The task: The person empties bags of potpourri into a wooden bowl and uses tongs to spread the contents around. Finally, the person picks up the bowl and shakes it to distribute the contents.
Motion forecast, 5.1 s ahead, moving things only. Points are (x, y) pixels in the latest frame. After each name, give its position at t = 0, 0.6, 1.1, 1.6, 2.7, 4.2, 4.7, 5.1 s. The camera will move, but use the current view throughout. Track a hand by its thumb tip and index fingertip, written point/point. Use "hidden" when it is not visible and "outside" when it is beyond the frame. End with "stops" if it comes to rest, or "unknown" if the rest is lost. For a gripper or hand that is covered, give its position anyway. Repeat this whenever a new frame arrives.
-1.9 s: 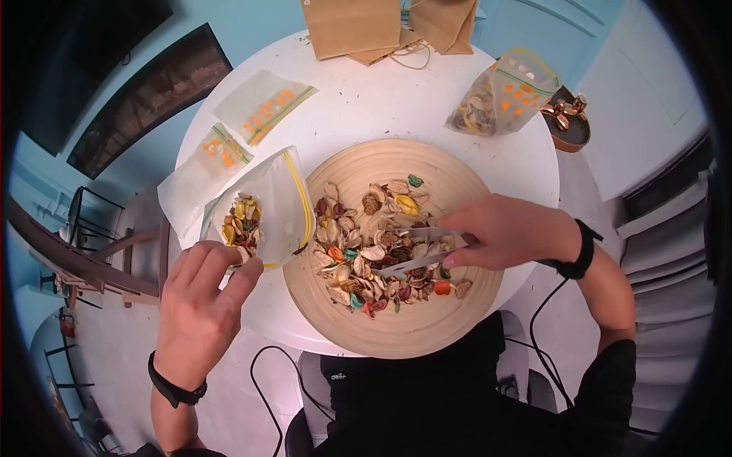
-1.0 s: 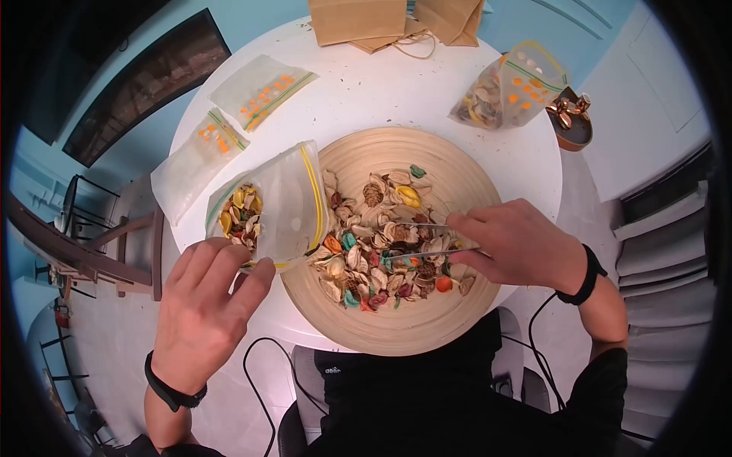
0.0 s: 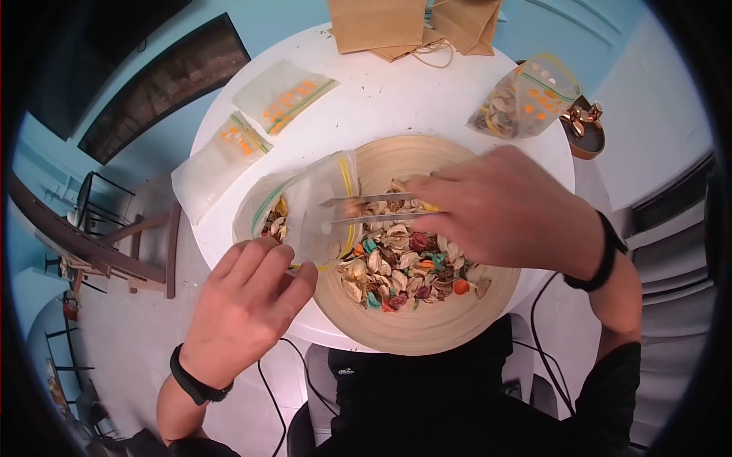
metal tongs: (389, 208) (509, 229) (445, 257) (456, 263) (483, 262) (490, 231) (408, 207) (471, 191)
zip bag of potpourri with yellow and green seal: (300, 213) (271, 179) (297, 195) (300, 202) (299, 209) (314, 206) (282, 198) (279, 184)
left hand: (277, 295)/(303, 269) (232, 239)/(249, 221) (260, 270)/(285, 248) (264, 277)/(285, 255) (256, 282)/(282, 259) (271, 286)/(299, 259) (239, 258)/(259, 241) (248, 247)/(262, 234)
right hand: (427, 224)/(435, 199) (521, 251)/(523, 232) (471, 276)/(479, 267) (482, 287)/(480, 261) (508, 287)/(504, 250) (519, 259)/(524, 229) (452, 236)/(452, 191) (490, 208)/(501, 198)

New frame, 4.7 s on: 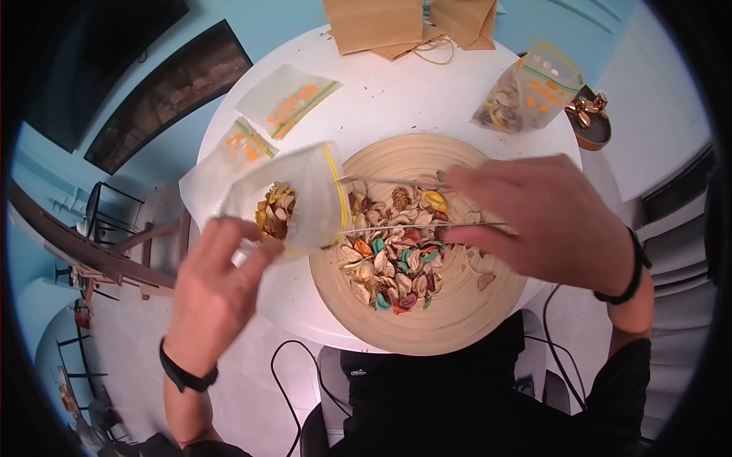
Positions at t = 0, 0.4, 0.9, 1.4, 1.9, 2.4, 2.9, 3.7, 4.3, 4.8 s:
metal tongs: (412, 206) (477, 187) (458, 239) (451, 246) (460, 240) (389, 193) (430, 292) (463, 276) (486, 243) (489, 228)
zip bag of potpourri with yellow and green seal: (286, 202) (282, 188) (290, 196) (297, 200) (302, 207) (300, 205) (270, 196) (287, 201) (289, 203) (298, 200)
left hand: (246, 262)/(264, 245) (254, 251)/(267, 238) (261, 267)/(277, 251) (264, 277)/(285, 253) (267, 286)/(291, 261) (274, 285)/(296, 263) (240, 257)/(254, 245) (253, 270)/(272, 256) (255, 273)/(273, 256) (262, 273)/(282, 255)
right hand: (458, 234)/(456, 188) (496, 204)/(507, 193) (480, 258)/(489, 234) (474, 264)/(484, 237) (481, 257)/(494, 237) (430, 213)/(453, 191) (473, 303)/(460, 265) (510, 298)/(489, 262) (531, 261)/(510, 227) (531, 237)/(506, 209)

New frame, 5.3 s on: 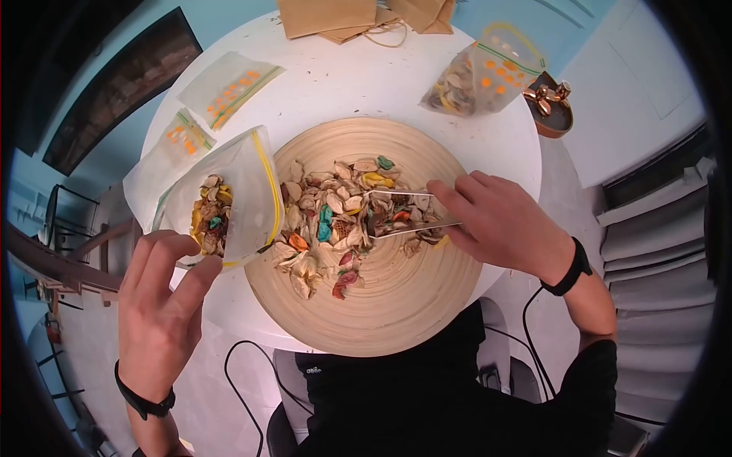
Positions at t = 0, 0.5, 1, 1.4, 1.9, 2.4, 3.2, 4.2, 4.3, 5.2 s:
metal tongs: (417, 211) (409, 203) (407, 212) (411, 207) (411, 194) (446, 215) (412, 238) (316, 184) (276, 191) (424, 214)
zip bag of potpourri with yellow and green seal: (222, 201) (227, 200) (227, 203) (228, 208) (227, 208) (229, 209) (236, 208) (222, 208) (224, 205) (223, 193)
left hand: (194, 281)/(208, 262) (197, 282)/(214, 261) (198, 294)/(216, 268) (200, 297)/(218, 271) (205, 297)/(221, 274) (200, 298)/(217, 272) (201, 299)/(223, 273) (204, 296)/(223, 270) (200, 294)/(218, 270) (192, 274)/(206, 258)
right hand: (452, 229)/(437, 191) (432, 224)/(430, 191) (436, 233)/(433, 204) (443, 231)/(441, 201) (434, 221)/(432, 181) (462, 234)/(467, 214) (432, 261)/(435, 229) (373, 207)/(380, 172) (331, 210)/(338, 175) (463, 233)/(465, 216)

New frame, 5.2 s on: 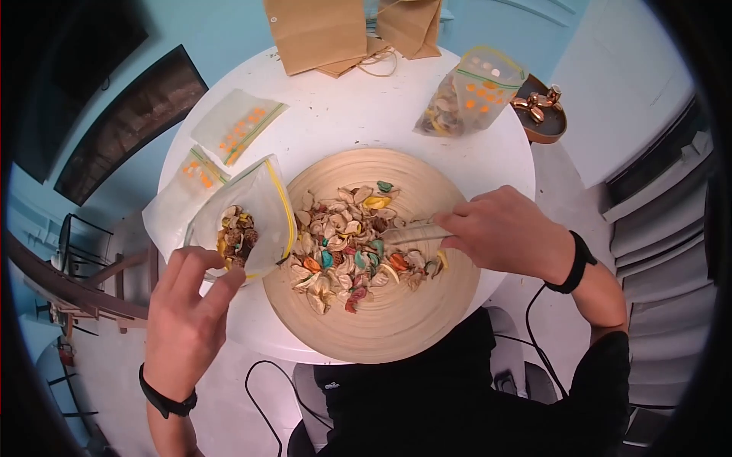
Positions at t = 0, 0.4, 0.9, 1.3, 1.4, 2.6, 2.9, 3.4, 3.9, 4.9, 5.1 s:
metal tongs: (421, 231) (402, 181) (364, 248) (377, 245) (378, 243) (425, 216) (397, 260) (403, 259) (413, 247) (380, 289) (400, 247)
zip bag of potpourri with yellow and green seal: (245, 223) (244, 222) (248, 225) (250, 228) (250, 229) (229, 218) (237, 223) (242, 223) (247, 227) (219, 219) (220, 221)
left hand: (219, 292)/(233, 277) (218, 293)/(233, 275) (223, 301)/(239, 279) (226, 305)/(241, 282) (226, 306)/(243, 283) (214, 289)/(223, 275) (218, 293)/(228, 278) (223, 298)/(235, 280) (227, 306)/(242, 283) (202, 281)/(209, 264) (205, 287)/(211, 270)
right hand: (457, 244)/(458, 229) (421, 191)/(444, 187) (394, 264)/(404, 244) (405, 256)/(419, 244) (408, 254)/(420, 241) (448, 228)/(462, 218) (419, 277)/(434, 257) (426, 281)/(430, 249) (439, 266)/(441, 237) (423, 315)/(403, 278) (432, 279)/(424, 238)

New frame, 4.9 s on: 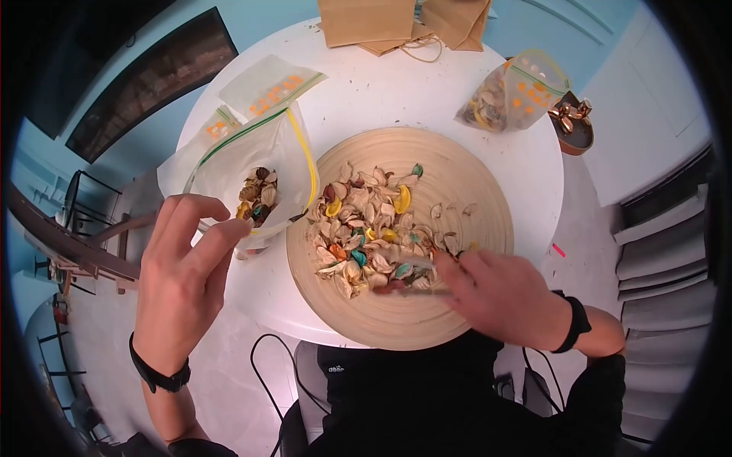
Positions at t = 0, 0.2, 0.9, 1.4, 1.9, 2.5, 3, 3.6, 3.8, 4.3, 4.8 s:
metal tongs: (414, 274) (440, 234) (430, 275) (428, 259) (413, 258) (427, 245) (429, 249) (440, 237) (375, 226) (337, 209) (499, 228)
zip bag of potpourri with yellow and green seal: (254, 177) (255, 179) (262, 185) (258, 174) (271, 185) (286, 184) (279, 197) (284, 200) (276, 201) (270, 192) (261, 187)
left hand: (224, 246)/(237, 227) (226, 253)/(238, 234) (234, 253)/(247, 233) (220, 263)/(243, 233) (245, 280)/(271, 236) (257, 287)/(269, 244) (247, 259)/(231, 230) (267, 276)/(244, 227) (271, 280)/(249, 227) (286, 269)/(263, 212) (241, 265)/(215, 221)
right hand: (453, 306)/(441, 266) (468, 270)/(467, 227) (434, 302)/(446, 260) (443, 288)/(452, 246) (435, 295)/(443, 245) (442, 273)/(457, 241) (444, 272)/(453, 244) (458, 268)/(469, 242) (407, 254)/(417, 212) (377, 247)/(382, 197) (504, 261)/(515, 235)

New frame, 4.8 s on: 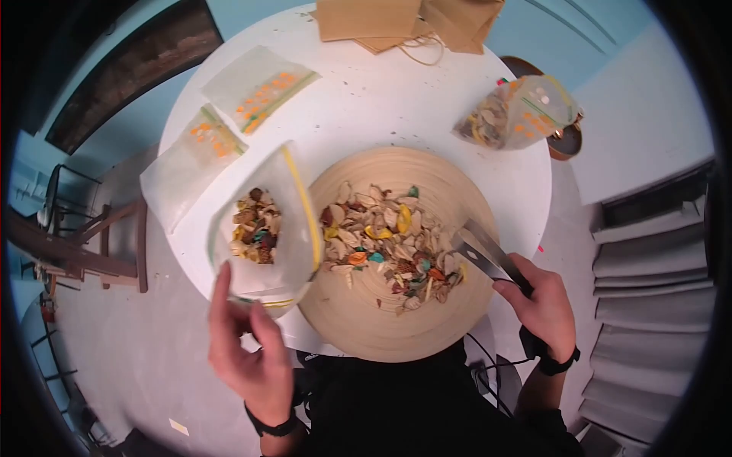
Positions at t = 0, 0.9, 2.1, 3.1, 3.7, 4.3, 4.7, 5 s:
metal tongs: (489, 256) (482, 308) (431, 248) (425, 251) (451, 234) (383, 238) (475, 244) (464, 237)
zip bag of potpourri with yellow and green seal: (265, 226) (280, 234) (279, 247) (287, 245) (292, 246) (283, 243) (206, 182) (212, 207)
left hand: (252, 305)/(222, 266) (277, 305)/(226, 273) (258, 307)/(203, 278) (277, 310)/(221, 275) (285, 310)/(230, 273) (272, 309)/(220, 270) (140, 212)/(128, 183) (151, 234)/(124, 202)
right hand: (492, 288)/(503, 263) (496, 328)/(499, 305) (466, 259)/(452, 230) (460, 266)/(457, 244) (477, 251)/(475, 230) (438, 265)/(429, 223) (507, 262)/(505, 233) (488, 259)/(489, 229)

